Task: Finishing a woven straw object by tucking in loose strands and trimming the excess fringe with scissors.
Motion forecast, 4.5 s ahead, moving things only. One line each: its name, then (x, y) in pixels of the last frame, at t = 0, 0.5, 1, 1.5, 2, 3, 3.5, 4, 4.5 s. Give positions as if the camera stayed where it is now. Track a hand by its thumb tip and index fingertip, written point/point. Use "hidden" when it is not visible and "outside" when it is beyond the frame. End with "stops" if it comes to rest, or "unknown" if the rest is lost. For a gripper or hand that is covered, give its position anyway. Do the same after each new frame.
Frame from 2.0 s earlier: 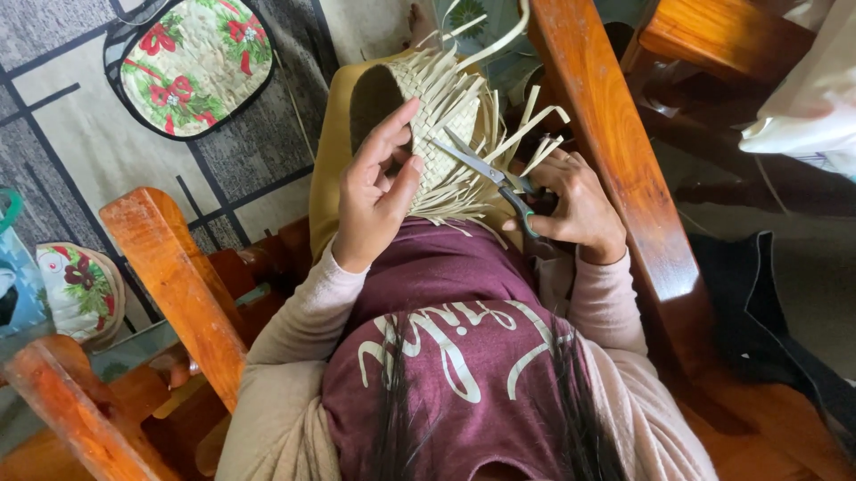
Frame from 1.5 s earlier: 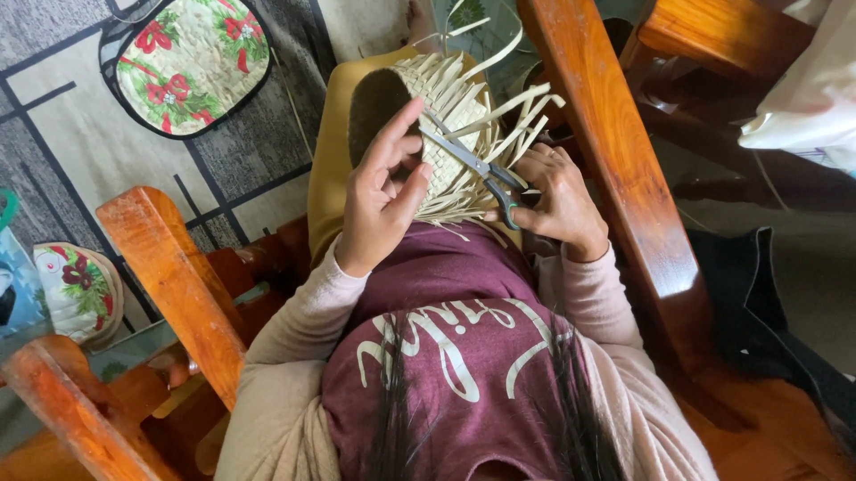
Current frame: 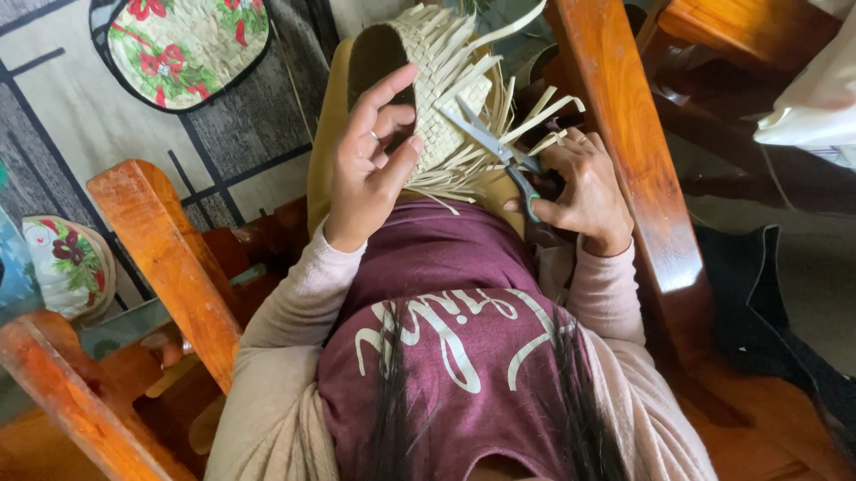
woven straw basket: (420, 102) (439, 107) (431, 115) (420, 128) (415, 116) (429, 121) (417, 129) (402, 109) (427, 118)
scissors with gray-green handles: (506, 155) (495, 152) (490, 151) (476, 153) (515, 147) (489, 157) (480, 158) (506, 157) (489, 164)
left hand: (423, 137)/(407, 71) (432, 154)/(424, 85) (437, 154)/(397, 70) (426, 134)/(399, 66) (412, 129)/(391, 62) (434, 146)/(411, 71) (434, 145)/(411, 75) (410, 132)/(387, 61) (429, 139)/(411, 69)
right hand: (507, 206)/(553, 186) (497, 210)/(542, 187) (492, 201)/(543, 184) (487, 199)/(533, 178) (511, 203)/(555, 182) (493, 207)/(541, 184) (490, 204)/(534, 185) (513, 207)/(556, 182) (502, 212)/(536, 182)

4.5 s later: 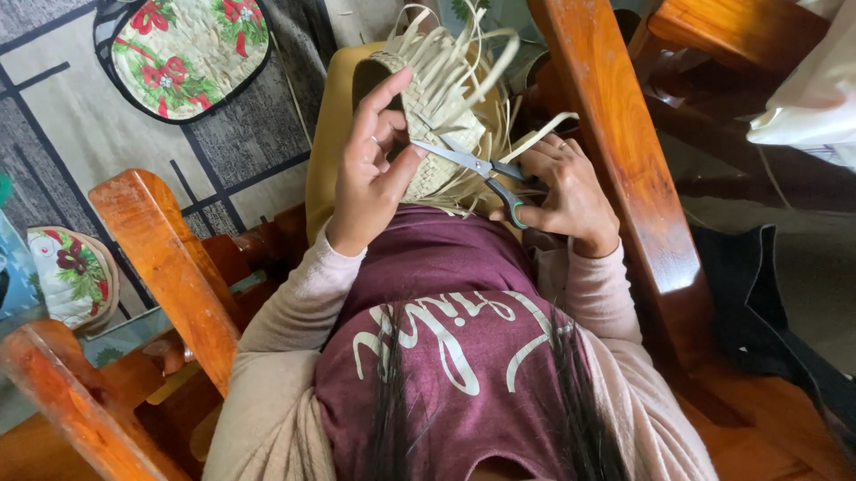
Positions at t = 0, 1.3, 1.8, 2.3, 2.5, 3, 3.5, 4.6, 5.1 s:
woven straw basket: (419, 123) (412, 115) (412, 136) (411, 146) (410, 142) (400, 111) (420, 125) stops
right hand: (496, 214)/(530, 184) (504, 217)/(544, 195) (489, 210)/(532, 187) (488, 208)/(523, 191) (487, 208)/(520, 192) (501, 212)/(548, 188) (496, 213)/(535, 190) stops

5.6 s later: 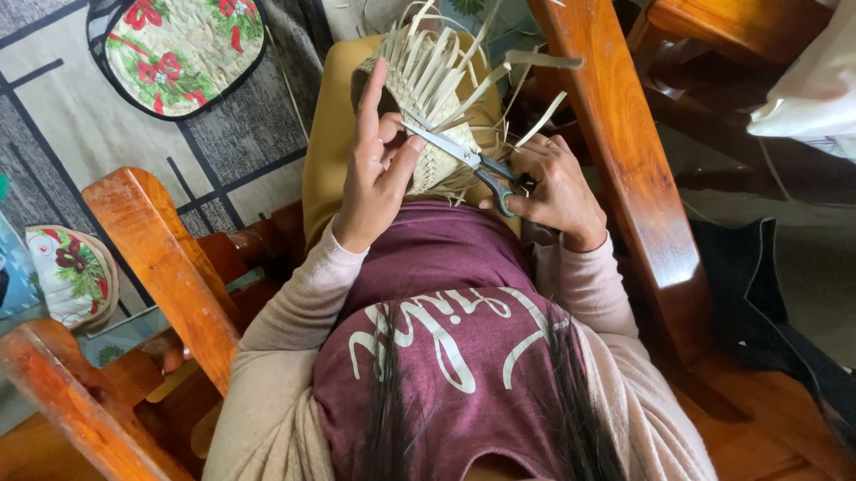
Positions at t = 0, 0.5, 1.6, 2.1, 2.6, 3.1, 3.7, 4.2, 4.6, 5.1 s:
scissors with gray-green handles: (473, 160) (491, 157) (476, 158) (474, 157) (488, 155) (485, 164) (475, 160) (471, 157) (500, 158) (481, 164)
left hand: (416, 136)/(376, 67) (410, 133)/(370, 62) (432, 149)/(399, 74) (432, 146)/(399, 74) (410, 137)/(382, 68) (410, 137)/(382, 67) (424, 146)/(403, 79) (413, 135)/(397, 76) (402, 128)/(379, 66) (406, 136)/(386, 69)
right hand: (485, 206)/(528, 188) (500, 207)/(543, 185) (480, 202)/(528, 191) (478, 203)/(528, 186) (497, 197)/(543, 181) (501, 211)/(540, 188) (481, 206)/(528, 187) (479, 203)/(524, 187) (507, 207)/(554, 185) (491, 213)/(534, 186)

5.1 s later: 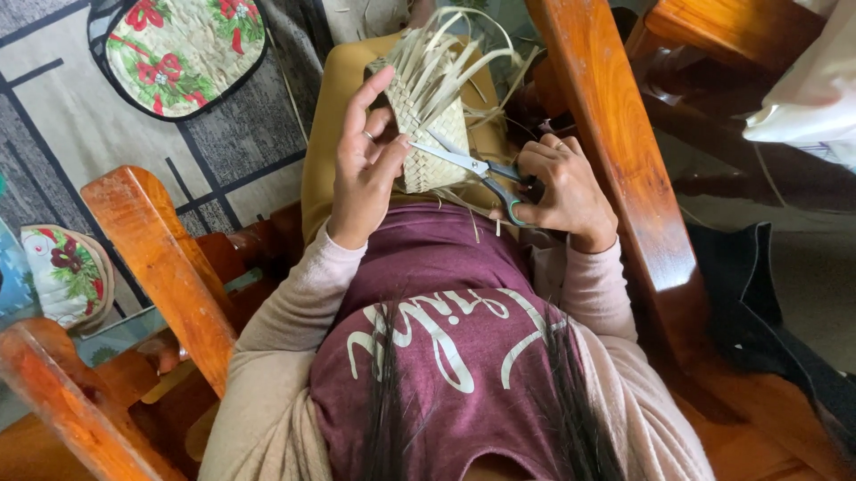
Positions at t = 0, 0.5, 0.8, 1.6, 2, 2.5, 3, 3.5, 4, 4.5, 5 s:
woven straw basket: (420, 123) (431, 126) (427, 126) (422, 111) (433, 116) (485, 60) outside outside outside outside outside
scissors with gray-green handles: (480, 167) (474, 163) (471, 160) (481, 166) (475, 158) (516, 129) (551, 79) (526, 68) (578, 48) (571, 44) (544, 72)
left hand: (407, 138)/(387, 72) (427, 148)/(413, 87) (420, 141)/(402, 82) (403, 133)/(378, 73) (425, 140)/(400, 77) (476, 83)/(470, 7) outside outside outside outside outside
right hand: (490, 215)/(533, 189) (478, 210)/(525, 190) (479, 208)/(522, 188) (494, 211)/(534, 184) (480, 207)/(530, 187) (531, 173)/(557, 165) (535, 134)/(584, 136) (516, 116)/(565, 116) (578, 88)/(610, 96) (575, 82)/(593, 99) (547, 125)/(580, 122)

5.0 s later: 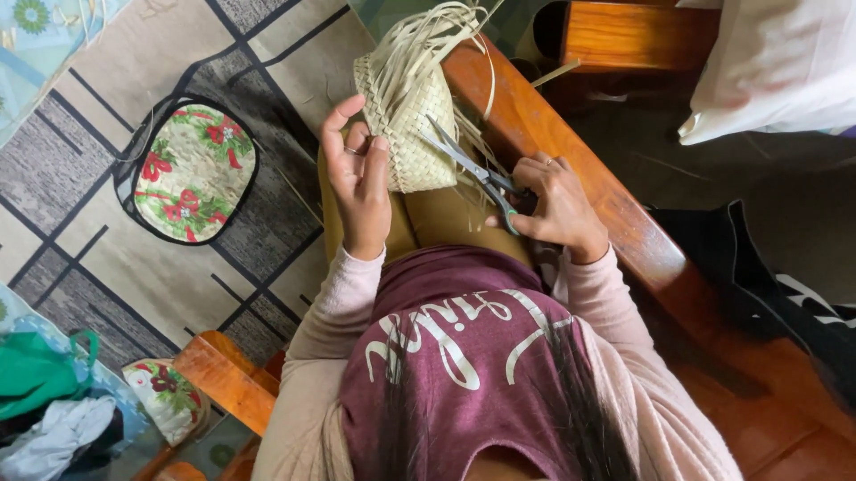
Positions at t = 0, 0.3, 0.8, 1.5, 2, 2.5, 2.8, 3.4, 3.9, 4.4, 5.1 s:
woven straw basket: (407, 120) (408, 126) (429, 133) (452, 109) (450, 122) (450, 107) (453, 98) (461, 94) (458, 99) (443, 106) (450, 101)
scissors with gray-green handles: (481, 174) (480, 170) (481, 181) (493, 166) (525, 153) (508, 162) (504, 160) (501, 150) (499, 155) (523, 156) (521, 157)
left hand: (380, 142)/(361, 104) (388, 144)/(369, 104) (410, 157)/(394, 113) (456, 143)/(443, 91) (432, 130)/(414, 82) (437, 133)/(415, 81) (449, 123)/(424, 64) (465, 122)/(442, 57) (462, 130)/(436, 68) (434, 129)/(420, 79) (436, 130)/(420, 79)
right hand: (499, 214)/(525, 202) (500, 209)/(527, 198) (491, 213)/(534, 198) (507, 200)/(538, 185) (539, 192)/(568, 181) (525, 193)/(559, 177) (518, 191)/(552, 177) (502, 185)/(551, 168) (511, 181)/(546, 175) (533, 194)/(569, 177) (539, 191)/(572, 175)

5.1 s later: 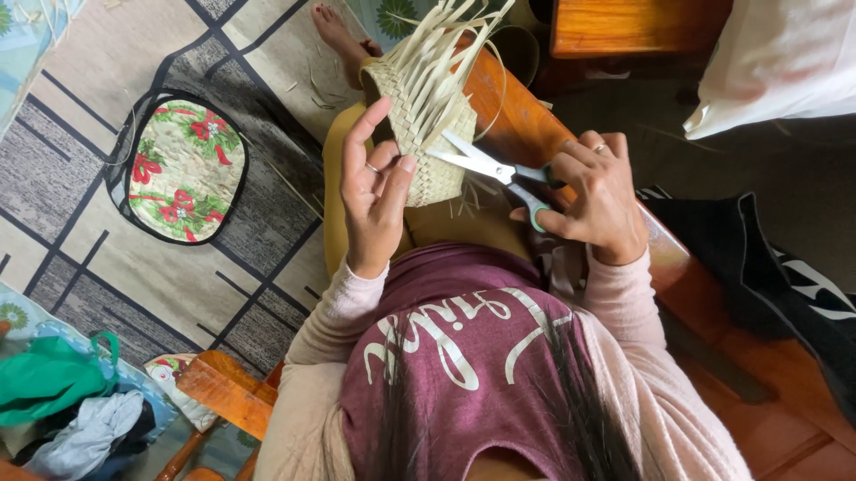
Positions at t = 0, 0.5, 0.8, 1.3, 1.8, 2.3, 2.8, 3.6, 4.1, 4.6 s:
woven straw basket: (419, 128) (405, 114) (412, 126) (418, 136) (419, 136) (420, 139) (403, 134) (418, 141) stops
scissors with gray-green handles: (504, 174) (517, 171) (494, 186) (485, 181) (475, 175) (474, 175) (506, 172) (479, 175) (473, 176) (487, 168)
left hand: (407, 161)/(382, 108) (395, 164)/(375, 107) (396, 166)/(380, 114) (400, 170)/(379, 115) (419, 176)/(395, 120) (416, 170)/(392, 117) (399, 161)/(378, 110) (423, 168)/(400, 107) (420, 168)/(394, 108) (399, 158)/(374, 105)
right hand: (526, 210)/(561, 193) (536, 208)/(577, 194) (511, 213)/(559, 196) (505, 210)/(543, 194) (480, 209)/(530, 191) (488, 204)/(525, 195) (524, 212)/(564, 198) (506, 208)/(535, 197) (483, 220)/(530, 196) (503, 210)/(535, 191)

